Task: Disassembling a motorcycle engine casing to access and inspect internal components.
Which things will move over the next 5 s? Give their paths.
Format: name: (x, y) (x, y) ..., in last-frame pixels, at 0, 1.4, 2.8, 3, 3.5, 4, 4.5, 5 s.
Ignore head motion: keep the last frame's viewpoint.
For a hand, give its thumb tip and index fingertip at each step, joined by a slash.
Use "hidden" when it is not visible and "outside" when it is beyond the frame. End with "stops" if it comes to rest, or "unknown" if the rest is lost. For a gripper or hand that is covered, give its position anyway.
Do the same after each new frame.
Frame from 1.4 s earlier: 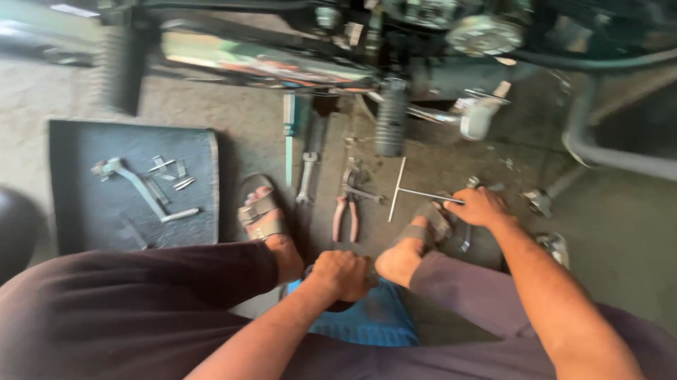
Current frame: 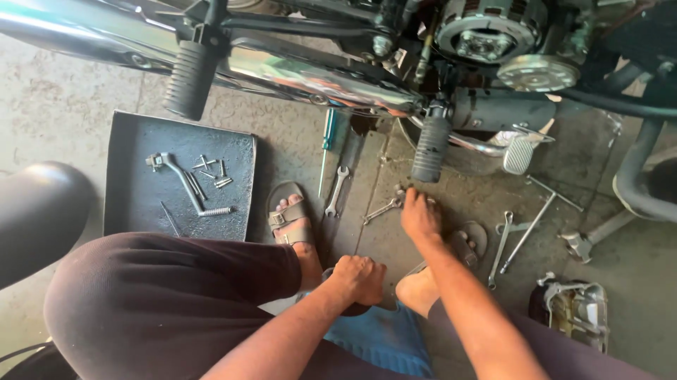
teal-handled screwdriver: (327, 146) (327, 146) (343, 148) (334, 148) (337, 161) (381, 207) outside outside
dark cloth with white label: (354, 304) (355, 296) (435, 248) (414, 258) (473, 295) (425, 259) stops
left hand: (376, 288)/(374, 277) (375, 281)/(374, 269) (353, 172)/(336, 168) (342, 165)/(326, 166) (347, 184)/(340, 185) (408, 241)/(408, 235) (423, 361)/(425, 349) outside
right hand: (412, 204)/(416, 196) (500, 221)/(509, 203) (433, 218)/(436, 233) (406, 240)/(424, 223) (479, 283)/(479, 266) (454, 248)/(454, 248) outside/(493, 365) outside

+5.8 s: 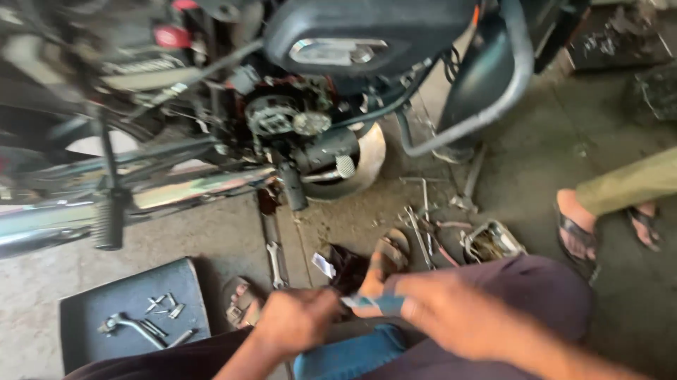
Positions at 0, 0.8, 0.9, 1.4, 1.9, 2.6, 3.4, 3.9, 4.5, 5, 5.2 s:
teal-handled screwdriver: (370, 303) (345, 235) (352, 223) (391, 213) (380, 228) (379, 230) (411, 224) (394, 214) (397, 219) (401, 236) (401, 239)
pink-handled pliers: (437, 232) (419, 232) (416, 232) (402, 232) (397, 234) (393, 249) (390, 244) (388, 243) (419, 244) stops
left hand: (325, 315)/(331, 300) (337, 245)/(332, 250) (346, 237)/(341, 242) (375, 225)/(375, 230) (358, 246)/(357, 248) (353, 242)/(354, 242) (376, 226)/(379, 221) (367, 227)/(366, 225) (374, 214)/(378, 209) (383, 239)/(388, 230) (385, 241)/(392, 231)
right hand: (407, 302)/(399, 285) (420, 246)/(423, 237) (421, 239)/(425, 230) (408, 240)/(406, 241) (408, 241)/(409, 233) (407, 250)/(405, 242) (405, 256)/(396, 254) (399, 263)/(395, 258) (400, 222)/(401, 216) (406, 236)/(412, 241) (414, 253)/(401, 238)

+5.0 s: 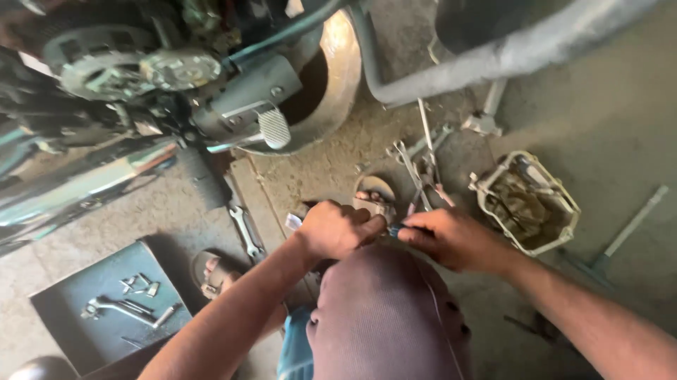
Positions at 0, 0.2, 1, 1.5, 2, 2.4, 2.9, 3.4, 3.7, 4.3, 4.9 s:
teal-handled screwdriver: (395, 229) (394, 235) (386, 187) (369, 223) (360, 209) (392, 190) (393, 191) (394, 194) (413, 200) (415, 197) (420, 214)
pink-handled pliers: (431, 190) (431, 190) (431, 190) (431, 190) (428, 199) (499, 251) (453, 217) (436, 225) (437, 230) (434, 230) (450, 239)
left hand: (367, 238)/(375, 221) (369, 247)/(379, 226) (393, 211)/(397, 203) (357, 233)/(354, 206) (356, 216)/(349, 200) (383, 199)/(377, 190) (398, 196)/(381, 203) (392, 209)/(387, 186) (400, 216)/(394, 196) (419, 209)/(391, 197) (422, 231)/(411, 213)
right hand: (400, 233)/(413, 232) (416, 253)/(396, 227) (401, 214)/(391, 193) (401, 222)/(401, 216) (414, 230)/(436, 203) (464, 252)/(455, 249) (440, 248)/(433, 238) (444, 274)/(438, 254) (444, 276)/(429, 239) (431, 270)/(428, 254) (460, 281)/(461, 275)

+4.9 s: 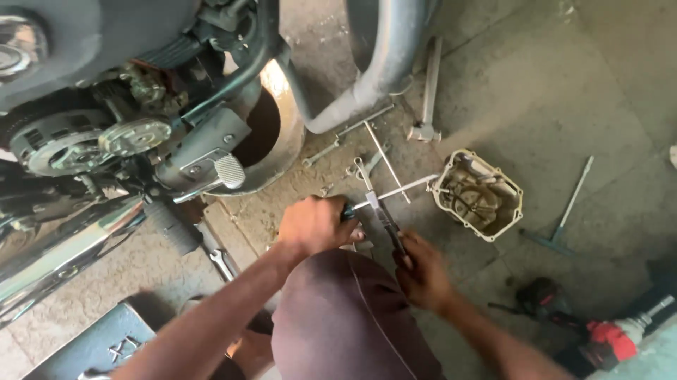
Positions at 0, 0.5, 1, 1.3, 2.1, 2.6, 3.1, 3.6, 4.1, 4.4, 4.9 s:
teal-handled screwdriver: (352, 209) (354, 220) (350, 191) (347, 172) (236, 307) outside outside (184, 278) (206, 237) (207, 234) (191, 243)
pink-handled pliers: (388, 228) (377, 220) (387, 202) (394, 192) (401, 205) stops
left hand: (356, 223)/(347, 210) (342, 226)/(339, 216) (304, 269)/(291, 259) (351, 176)/(338, 172) (244, 311)/(244, 300) outside outside (197, 308)/(202, 297) (146, 196)/(168, 203) (150, 190)/(171, 198) (138, 192)/(170, 191)
right hand: (404, 262)/(402, 257) (416, 275)/(408, 262) (419, 284)/(413, 272) (432, 291)/(427, 281) (342, 259)/(328, 254) outside/(208, 376) outside (230, 285)/(209, 273) (230, 254)/(226, 250) (226, 250)/(223, 240) (192, 276)/(198, 250)

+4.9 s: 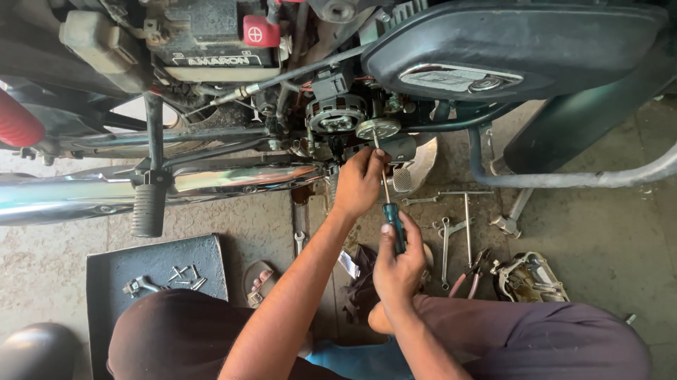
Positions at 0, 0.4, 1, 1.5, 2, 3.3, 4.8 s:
teal-handled screwdriver: (389, 205) (389, 207) (387, 205) (391, 200) (391, 186) (386, 209) (373, 207)
left hand: (380, 150)/(386, 160) (382, 147)/(385, 162) (378, 145)/(380, 161) (387, 152)/(400, 168) (390, 154)/(398, 179) (378, 152)/(383, 153) (367, 163)/(372, 164)
right hand: (386, 227)/(397, 212) (400, 225)/(390, 221) (387, 225)/(387, 217) (404, 212)/(386, 220) (405, 204)/(387, 215) (378, 230)/(396, 210) (379, 225)/(379, 205)

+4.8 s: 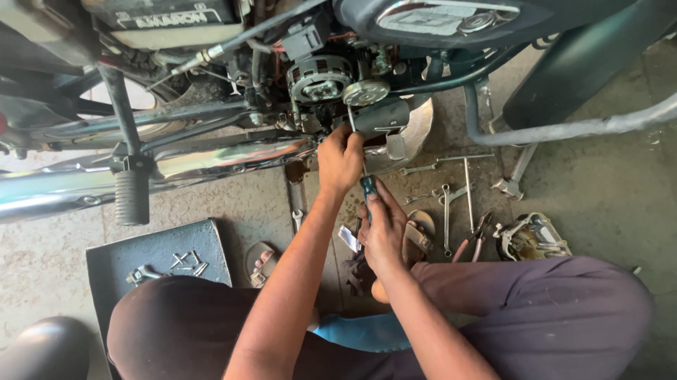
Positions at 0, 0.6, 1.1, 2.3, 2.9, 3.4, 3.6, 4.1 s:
teal-handled screwdriver: (366, 178) (367, 178) (359, 180) (366, 180) (383, 185) (397, 174) stops
left hand: (356, 132)/(361, 134) (355, 132)/(360, 142) (347, 120)/(354, 131) (363, 126)/(368, 134) (379, 126)/(376, 135) (390, 115)/(386, 131) stops
right hand: (372, 197)/(372, 176) (368, 196)/(371, 176) (373, 185)/(355, 196) (373, 206)/(375, 194) (384, 207)/(393, 180) (403, 192)/(406, 169) (402, 192)/(406, 170) (406, 191)/(402, 174)

